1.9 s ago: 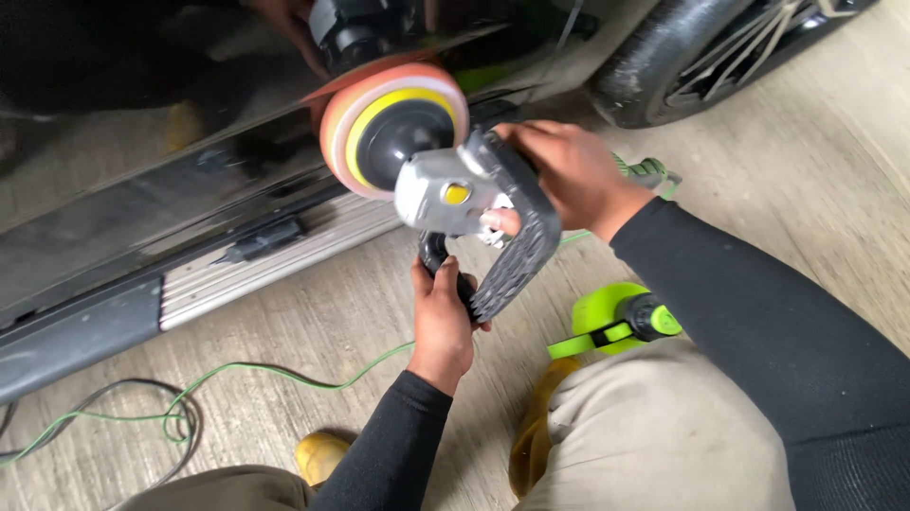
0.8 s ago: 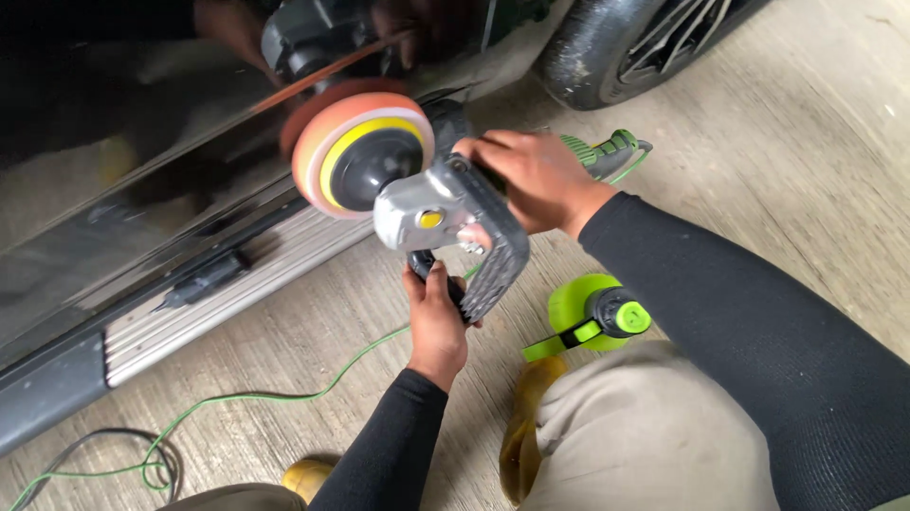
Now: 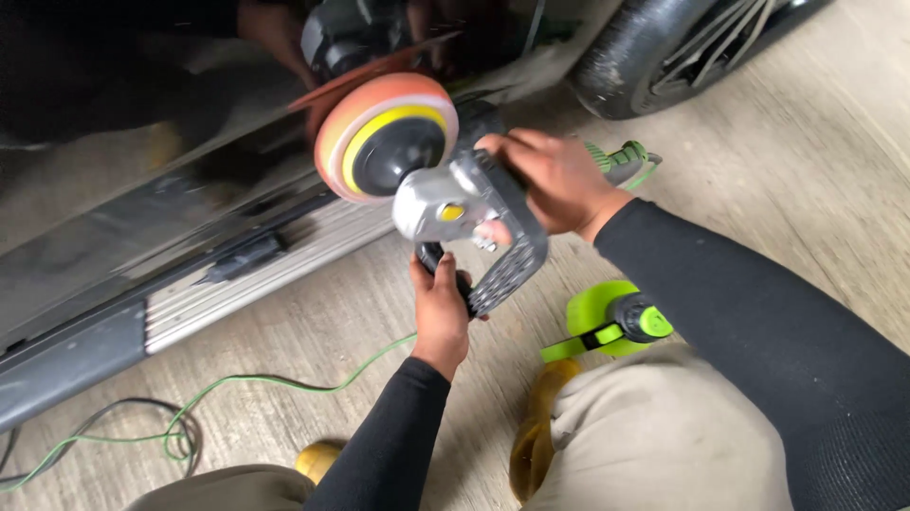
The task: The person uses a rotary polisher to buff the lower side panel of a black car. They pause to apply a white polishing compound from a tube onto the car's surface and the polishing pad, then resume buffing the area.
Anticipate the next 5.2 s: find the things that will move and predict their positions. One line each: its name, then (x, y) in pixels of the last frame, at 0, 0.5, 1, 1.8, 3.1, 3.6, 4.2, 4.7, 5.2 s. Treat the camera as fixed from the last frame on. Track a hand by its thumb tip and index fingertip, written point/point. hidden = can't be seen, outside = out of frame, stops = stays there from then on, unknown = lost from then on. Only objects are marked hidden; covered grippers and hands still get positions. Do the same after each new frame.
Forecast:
green rotary polisher with orange foam pad: (476, 199) (412, 214) (516, 171) (597, 150) (693, 138) (717, 150) (744, 266) (449, 412) (312, 383)
left hand: (444, 252)/(431, 246) (387, 284)/(393, 278) (460, 265)/(472, 267) (512, 230)/(533, 227) (491, 181)/(520, 148) (563, 326)/(522, 296) (530, 389)/(516, 341) (465, 474)/(454, 440) (197, 449)/(195, 422)
right hand: (497, 199)/(481, 147) (416, 252)/(385, 188) (438, 228)/(429, 163) (509, 193)/(510, 123) (668, 193)/(740, 73) (758, 137)/(722, 113) (867, 428)/(663, 188) (551, 461)/(346, 355) (361, 413)/(340, 307)

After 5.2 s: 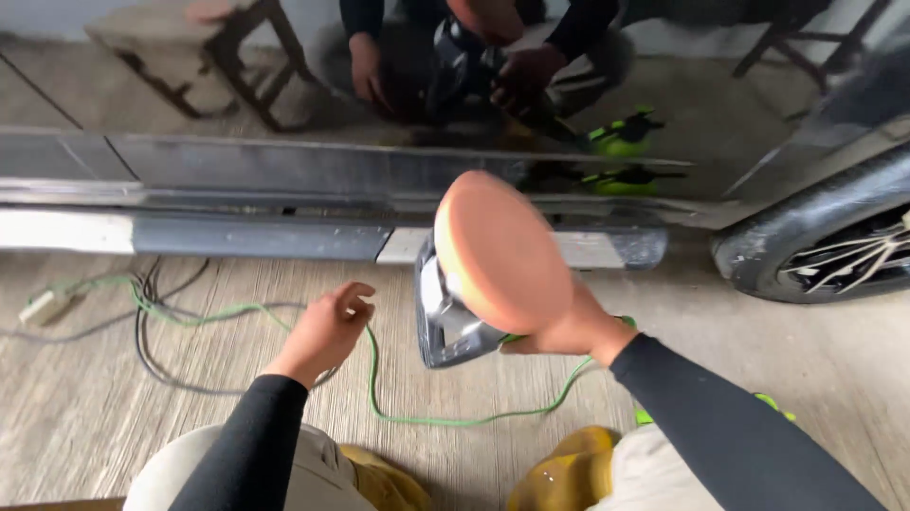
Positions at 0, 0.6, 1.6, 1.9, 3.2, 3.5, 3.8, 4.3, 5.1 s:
green rotary polisher with orange foam pad: (505, 298) (442, 335) (450, 329) stops
small black squeeze bottle of polishing compound: (469, 229) (469, 229) (469, 229) (464, 216) (420, 278) (420, 286) stops
left hand: (368, 314)/(373, 298) (361, 295)/(363, 288) (368, 305)/(368, 291) (372, 314)/(373, 300) (377, 318)/(378, 306) stops
right hand: (498, 349)/(509, 279) (452, 362)/(442, 332) (450, 284)/(444, 268) (465, 239)/(466, 205) (402, 287)/(418, 272) (404, 283)/(418, 288) (400, 291)/(413, 298) stops

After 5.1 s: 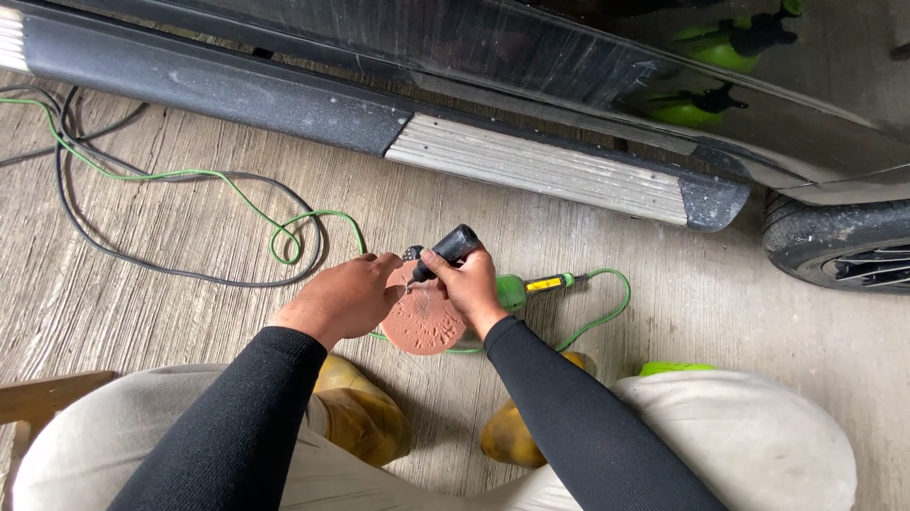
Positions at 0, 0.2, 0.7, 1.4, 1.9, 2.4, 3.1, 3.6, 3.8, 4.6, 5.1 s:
small black squeeze bottle of polishing compound: (446, 253) (451, 251) (503, 169) (508, 151) stops
left hand: (396, 288)/(395, 265) (400, 287)/(397, 264) (415, 292)/(414, 260) (407, 296)/(406, 268) (395, 297)/(393, 281) (398, 293)/(395, 277) (426, 290)/(440, 268) (441, 298)/(444, 267) (442, 298)/(442, 263) (355, 250)/(344, 216) (388, 269)/(384, 232)
right hand: (423, 251)/(442, 257) (426, 251)/(447, 253) (520, 158)/(503, 178) (492, 182)/(492, 177) (428, 308)/(406, 289) (447, 315)/(430, 305) (557, 185)/(596, 140) (561, 125)/(630, 79) (506, 115)/(578, 61) (287, 97)/(335, 6) (381, 129)/(452, 44)

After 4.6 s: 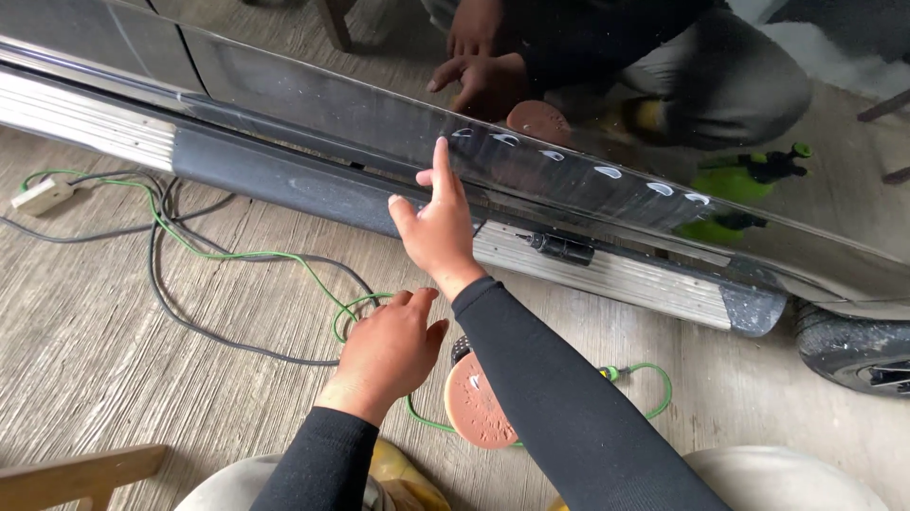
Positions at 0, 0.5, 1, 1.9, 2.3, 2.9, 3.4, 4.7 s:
left hand: (440, 329)/(428, 298) (466, 347)/(460, 314) (492, 370)/(492, 337) (492, 375)/(498, 340) (490, 382)/(487, 348) (459, 386)/(454, 366) (456, 376)/(458, 360) (538, 384)/(533, 356)
right hand: (396, 203)/(442, 141) (464, 229)/(530, 170) (563, 250)/(618, 203) (565, 261)/(626, 222) (480, 245)/(539, 192) (415, 249)/(438, 173) (502, 360)/(480, 351) (613, 276)/(638, 251)

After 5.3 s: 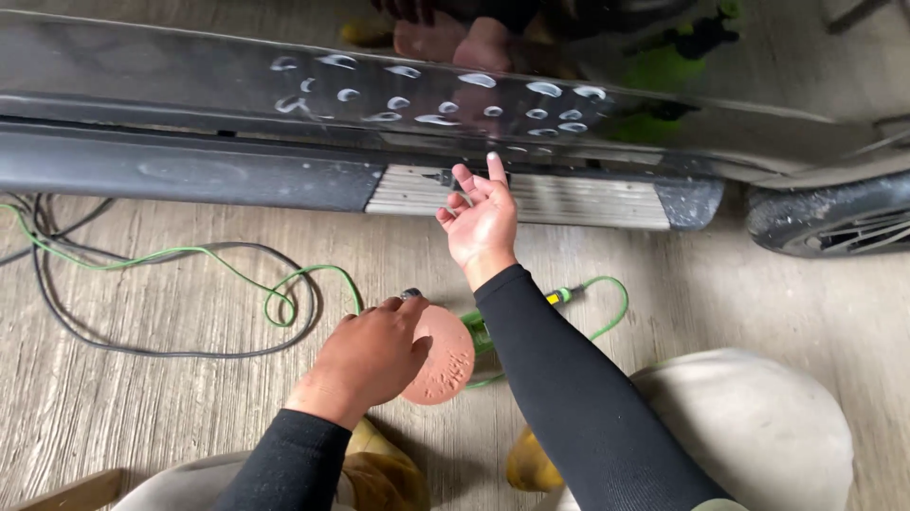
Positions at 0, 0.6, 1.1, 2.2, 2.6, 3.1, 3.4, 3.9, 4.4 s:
left hand: (421, 339)/(414, 307) (374, 312)/(362, 275) (316, 302)/(317, 258) (346, 306)/(355, 263) (358, 307)/(368, 267) (365, 313)/(375, 270) (353, 313)/(361, 283) (279, 301)/(273, 261) (255, 312)/(252, 263)
right hand: (476, 176)/(497, 150) (386, 173)/(414, 142) (306, 165)/(341, 132) (440, 170)/(456, 135) (517, 170)/(539, 140) (493, 179)/(517, 140) (401, 227)/(417, 178) (292, 203)/(321, 158) (270, 169)/(295, 134)

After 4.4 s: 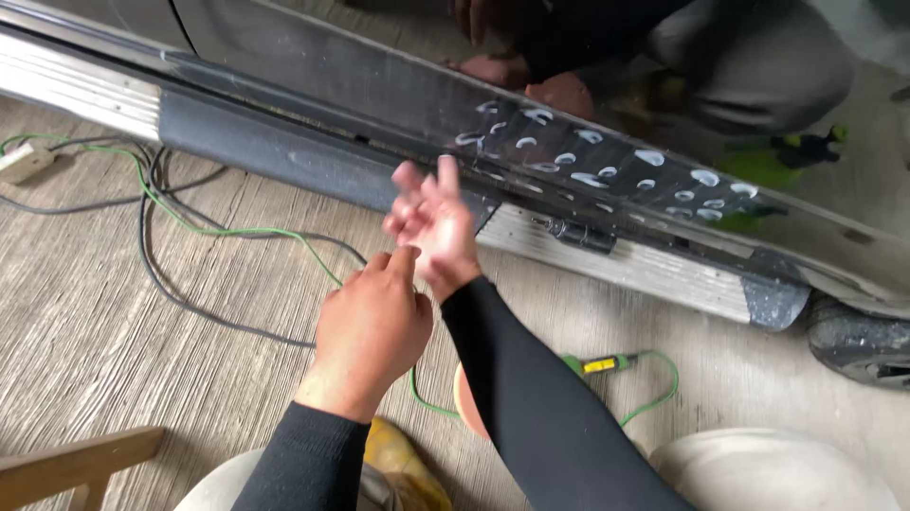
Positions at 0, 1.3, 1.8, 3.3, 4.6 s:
left hand: (408, 307)/(408, 262) (406, 266)/(439, 248) (404, 263)/(439, 249) (402, 276)/(419, 251) (507, 385)/(520, 356)
right hand: (433, 184)/(452, 157) (401, 247)/(402, 179) (455, 208)/(438, 155) (432, 213)/(450, 182) (523, 417)/(504, 397)

